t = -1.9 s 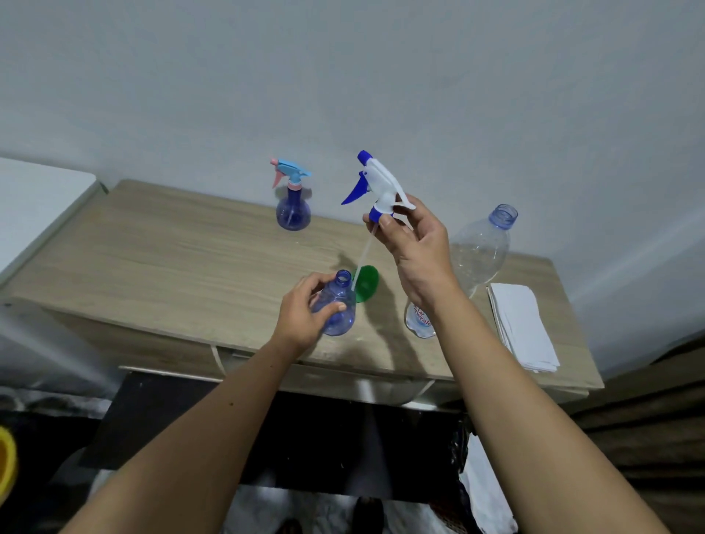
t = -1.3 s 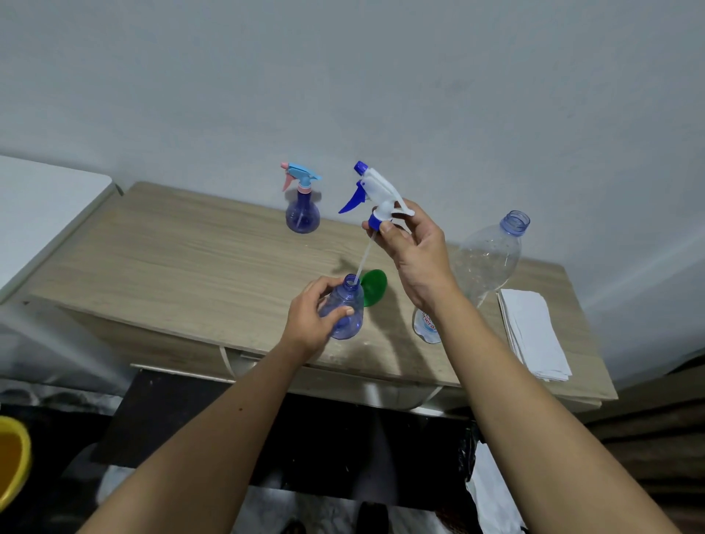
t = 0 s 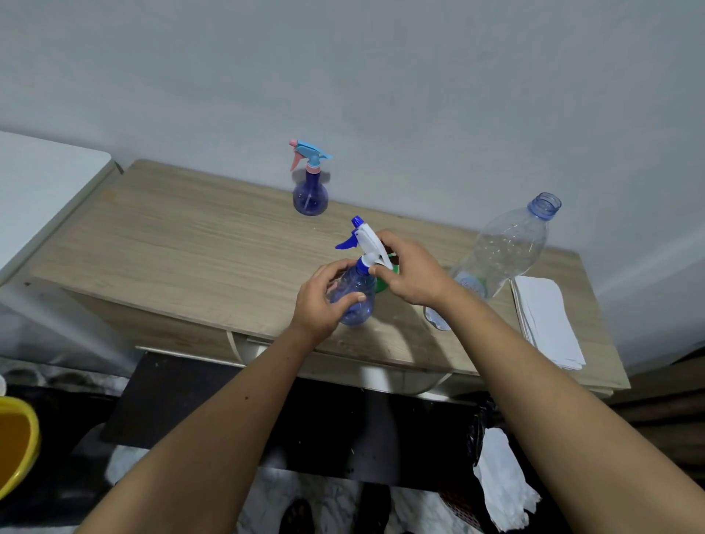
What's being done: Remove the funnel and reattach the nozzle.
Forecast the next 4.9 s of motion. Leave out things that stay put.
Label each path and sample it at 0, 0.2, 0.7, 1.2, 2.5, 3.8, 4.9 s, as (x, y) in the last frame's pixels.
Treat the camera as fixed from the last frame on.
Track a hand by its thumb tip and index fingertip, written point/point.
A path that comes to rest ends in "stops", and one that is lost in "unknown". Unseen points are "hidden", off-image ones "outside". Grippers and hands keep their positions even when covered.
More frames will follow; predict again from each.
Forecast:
left hand: (361, 296)/(354, 263) (360, 295)/(353, 265) (363, 294)/(351, 260) (359, 298)/(354, 266) (359, 297)/(353, 265) (366, 296)/(357, 267) (307, 300)/(291, 271)
right hand: (372, 268)/(365, 245) (368, 272)/(370, 253) (363, 270)/(369, 253) (356, 272)/(366, 257) (366, 280)/(370, 258) (366, 280)/(367, 261) (362, 280)/(381, 255)

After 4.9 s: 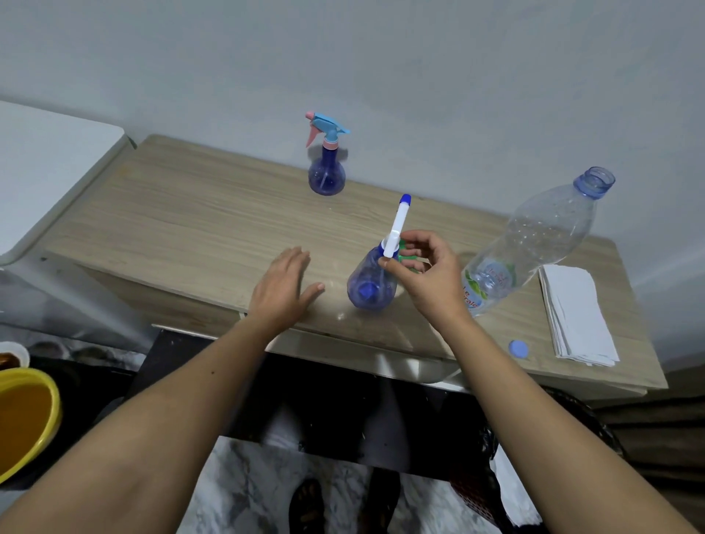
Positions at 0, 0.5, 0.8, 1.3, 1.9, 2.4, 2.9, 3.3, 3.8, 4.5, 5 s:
tall blue spray bottle body: (372, 280) (369, 279) (362, 285) (359, 332) (348, 334) (350, 333) (349, 331) (352, 331) (365, 304) (377, 271) (382, 244)
white and blue spray nozzle: (397, 227) (395, 226) (385, 221) (345, 248) (335, 252) (337, 250) (337, 247) (337, 248) (365, 224) (400, 220) (399, 171)
left hand: (321, 283)/(305, 253) (306, 284)/(289, 250) (304, 282)/(287, 246) (304, 284)/(288, 248) (305, 284)/(288, 247) (305, 284)/(288, 247) (305, 283)/(288, 247) (305, 284)/(288, 248) (305, 284)/(288, 248) (323, 289)/(306, 256) (378, 269)/(365, 234)
right hand: (381, 263)/(402, 237) (377, 255)/(398, 222) (369, 252)/(386, 221) (342, 255)/(342, 263) (334, 258)/(333, 270) (336, 257)/(336, 269) (336, 255)/(335, 268) (337, 256)/(335, 268) (362, 248)/(368, 233) (389, 248)/(397, 219) (402, 202)/(403, 194)

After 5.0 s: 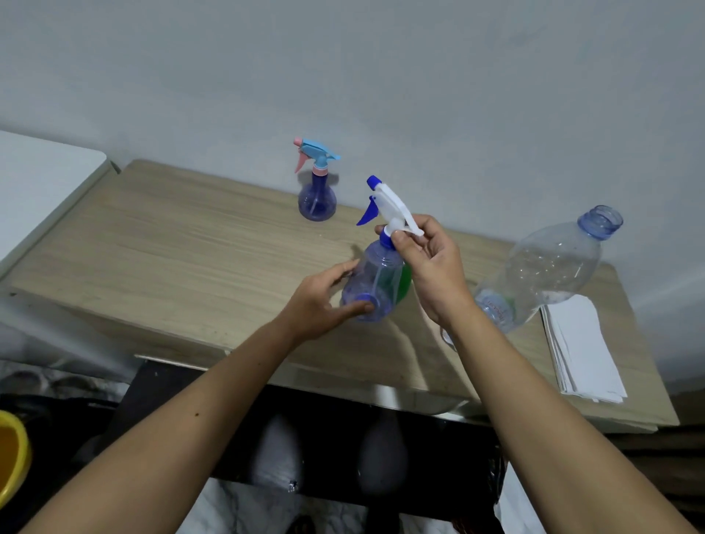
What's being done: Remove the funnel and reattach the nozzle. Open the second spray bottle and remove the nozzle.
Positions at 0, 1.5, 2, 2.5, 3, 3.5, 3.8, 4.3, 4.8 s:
tall blue spray bottle body: (373, 281) (368, 207) stops
white and blue spray nozzle: (390, 206) (376, 150) stops
round purple spray bottle body: (317, 200) (317, 200) (317, 200) (317, 200) (307, 208) (327, 263) (364, 309) (383, 343) (383, 346)
light blue and pink spray nozzle: (316, 152) (316, 152) (316, 152) (316, 152) (309, 161) (327, 206) (371, 251) (401, 309) (402, 314)
left hand: (370, 306)/(356, 266) (379, 226)/(354, 202) (349, 240)/(328, 219) (325, 219)/(294, 184) (320, 223)/(296, 190) (337, 282)/(311, 245) (373, 333)/(347, 290) (389, 369)/(372, 322) (391, 372)/(372, 324)
right hand: (394, 236)/(394, 228) (383, 167)/(383, 164) (373, 203)/(388, 199) (316, 178)/(336, 163) (308, 182)/(315, 171) (326, 235)/(331, 225) (367, 282)/(374, 269) (393, 333)/(399, 317) (396, 334)/(411, 320)

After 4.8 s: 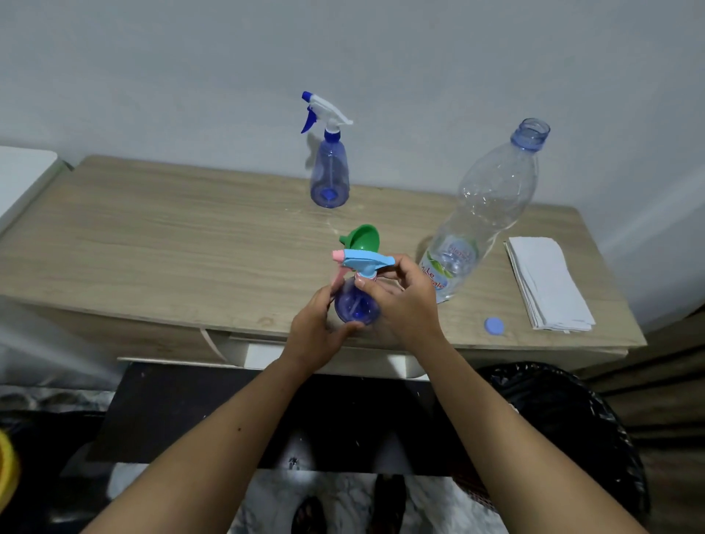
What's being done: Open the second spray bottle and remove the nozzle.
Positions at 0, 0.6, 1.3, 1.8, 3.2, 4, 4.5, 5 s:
round purple spray bottle body: (356, 303) (356, 301) (358, 302) (357, 301) (361, 301) (357, 297) (348, 293) (347, 291)
light blue and pink spray nozzle: (365, 262) (367, 265) (371, 261) (365, 263) (383, 160) (382, 227) (386, 263) (383, 276)
left hand: (365, 325)/(343, 284) (362, 328)/(343, 284) (361, 327)/(343, 283) (361, 328)/(344, 284) (364, 329)/(345, 283) (358, 327)/(340, 282) (346, 321)/(330, 278) (346, 321)/(329, 278)
right hand: (362, 284)/(376, 270) (367, 284)/(363, 265) (373, 281)/(370, 267) (366, 288)/(373, 262) (378, 194)/(401, 181) (385, 249)/(400, 241) (389, 278)/(396, 286) (388, 284)/(402, 282)

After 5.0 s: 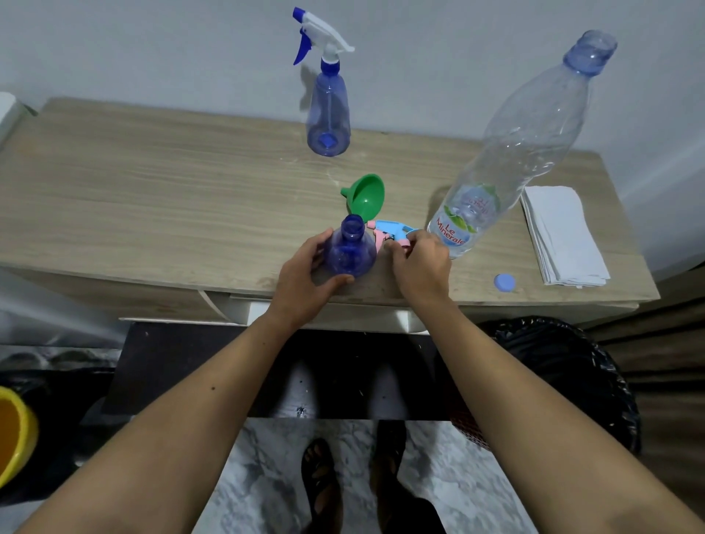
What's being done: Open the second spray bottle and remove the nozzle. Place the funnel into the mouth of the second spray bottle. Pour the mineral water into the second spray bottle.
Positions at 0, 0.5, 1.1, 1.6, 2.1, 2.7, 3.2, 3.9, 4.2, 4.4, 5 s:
green funnel: (365, 197) (365, 197) (364, 197) (358, 180) (386, 175) (373, 207) (356, 206) stops
right hand: (395, 240)/(409, 239) (392, 222)/(402, 211) (376, 185)/(370, 174) (375, 168)/(376, 164) (409, 158)/(408, 146) (390, 186)/(389, 177) (384, 190)/(389, 189) (412, 186)/(422, 181) (478, 188)/(519, 191) (456, 198)/(546, 173) (460, 183)/(524, 156)

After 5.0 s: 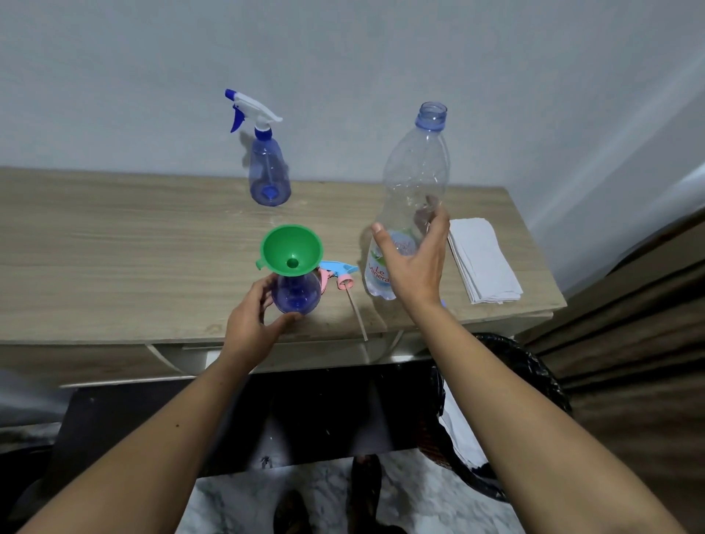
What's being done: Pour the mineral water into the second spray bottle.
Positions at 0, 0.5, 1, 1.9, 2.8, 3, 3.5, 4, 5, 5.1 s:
large clear mineral water bottle: (410, 204) (391, 219) (380, 268) (420, 330) (425, 331) (425, 330) (423, 326) (427, 325) (407, 277) (417, 261)
right hand: (375, 226)/(425, 201) (372, 238)/(414, 190) (366, 274)/(392, 205) (395, 323)/(394, 252) (396, 326)/(391, 252) (399, 328)/(392, 251) (398, 323)/(392, 247) (402, 322)/(396, 246) (393, 291)/(421, 218) (397, 277)/(438, 207)

